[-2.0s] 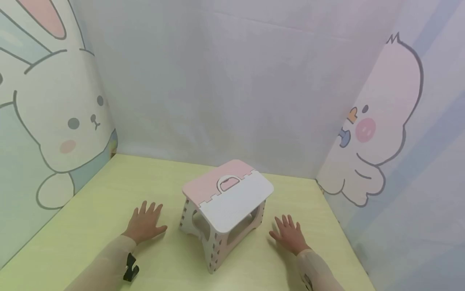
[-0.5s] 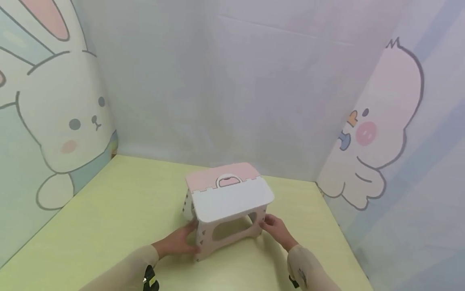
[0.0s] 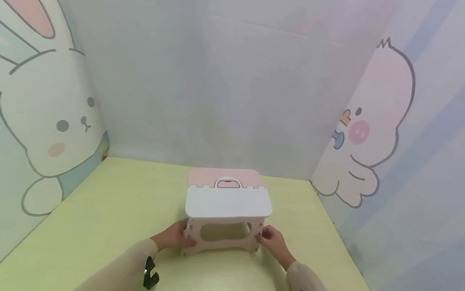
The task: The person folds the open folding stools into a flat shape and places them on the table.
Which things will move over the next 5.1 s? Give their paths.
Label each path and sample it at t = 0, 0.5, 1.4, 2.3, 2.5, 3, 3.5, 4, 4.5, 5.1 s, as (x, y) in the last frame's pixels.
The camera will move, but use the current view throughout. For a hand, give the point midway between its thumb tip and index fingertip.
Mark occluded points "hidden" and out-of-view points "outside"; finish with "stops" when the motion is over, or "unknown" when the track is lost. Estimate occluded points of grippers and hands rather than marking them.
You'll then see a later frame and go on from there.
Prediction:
pink and white folding stool: (227, 209) (223, 199) stops
left hand: (196, 235) (192, 224) stops
right hand: (257, 238) (249, 226) (242, 224) stops

